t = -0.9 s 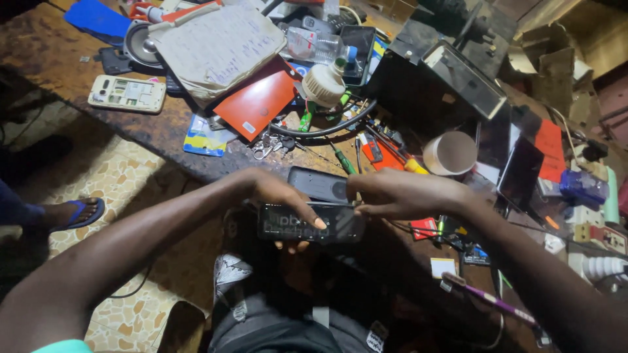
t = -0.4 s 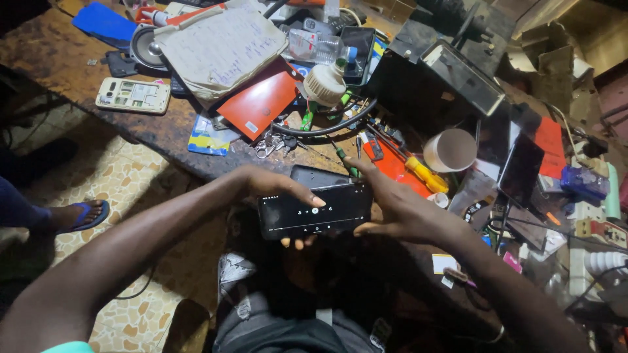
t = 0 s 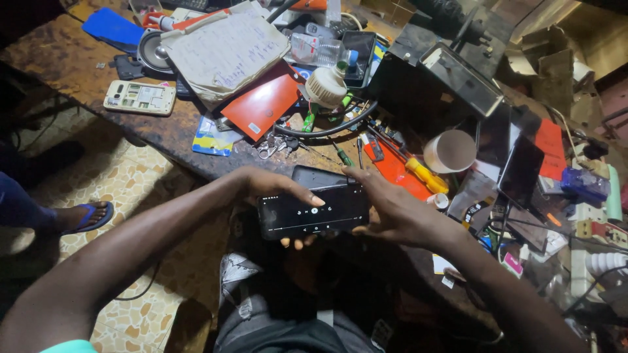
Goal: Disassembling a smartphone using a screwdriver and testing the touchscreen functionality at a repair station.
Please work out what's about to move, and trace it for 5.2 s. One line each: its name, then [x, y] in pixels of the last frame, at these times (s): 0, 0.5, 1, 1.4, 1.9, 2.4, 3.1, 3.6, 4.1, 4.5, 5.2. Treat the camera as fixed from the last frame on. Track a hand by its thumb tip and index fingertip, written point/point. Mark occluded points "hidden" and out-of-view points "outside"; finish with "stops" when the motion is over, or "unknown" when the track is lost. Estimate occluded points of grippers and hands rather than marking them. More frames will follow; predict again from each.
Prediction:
black touchscreen smartphone: [314, 211] [311, 208] [313, 201] [329, 146] [360, 143] [370, 141] [366, 147] [373, 135] [376, 134] [373, 148] [387, 139]
left hand: [325, 204]/[324, 235] [315, 200]/[318, 215] [311, 195]/[327, 221] [305, 120]/[354, 148] [345, 130]/[351, 116] [355, 110]/[363, 101] [348, 115]/[372, 117] [329, 111]/[349, 102] [354, 164]/[345, 120] [330, 183]/[350, 119] [363, 178]/[364, 124]
right hand: [357, 236]/[343, 164] [350, 225]/[337, 178] [347, 205]/[335, 153] [381, 150]/[356, 165] [360, 186]/[357, 146] [344, 190]/[366, 142] [374, 176]/[366, 142] [382, 172]/[381, 166] [381, 162]/[359, 162] [360, 194]/[371, 144] [391, 194]/[392, 141]

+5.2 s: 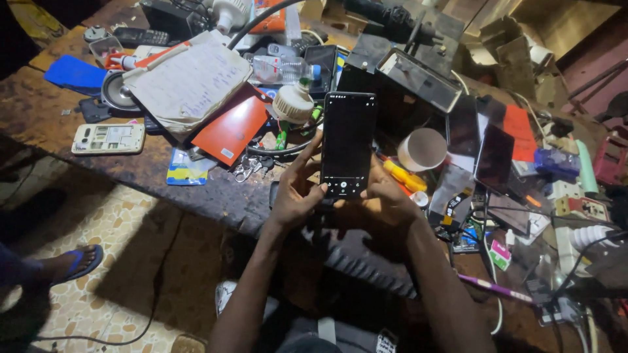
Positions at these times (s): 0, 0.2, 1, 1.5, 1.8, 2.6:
black touchscreen smartphone: [347, 145] [347, 146] [348, 149] [351, 151] [351, 151] [383, 133]
left hand: [329, 186]/[321, 134] [327, 184]/[317, 134] [328, 187]/[319, 135] [332, 188]/[324, 135] [322, 185]/[321, 138] [238, 175]/[246, 166]
right hand: [362, 197]/[356, 145] [354, 202]/[350, 143] [355, 204]/[351, 157] [365, 176]/[351, 173] [350, 184]/[347, 169] [390, 154]/[390, 152]

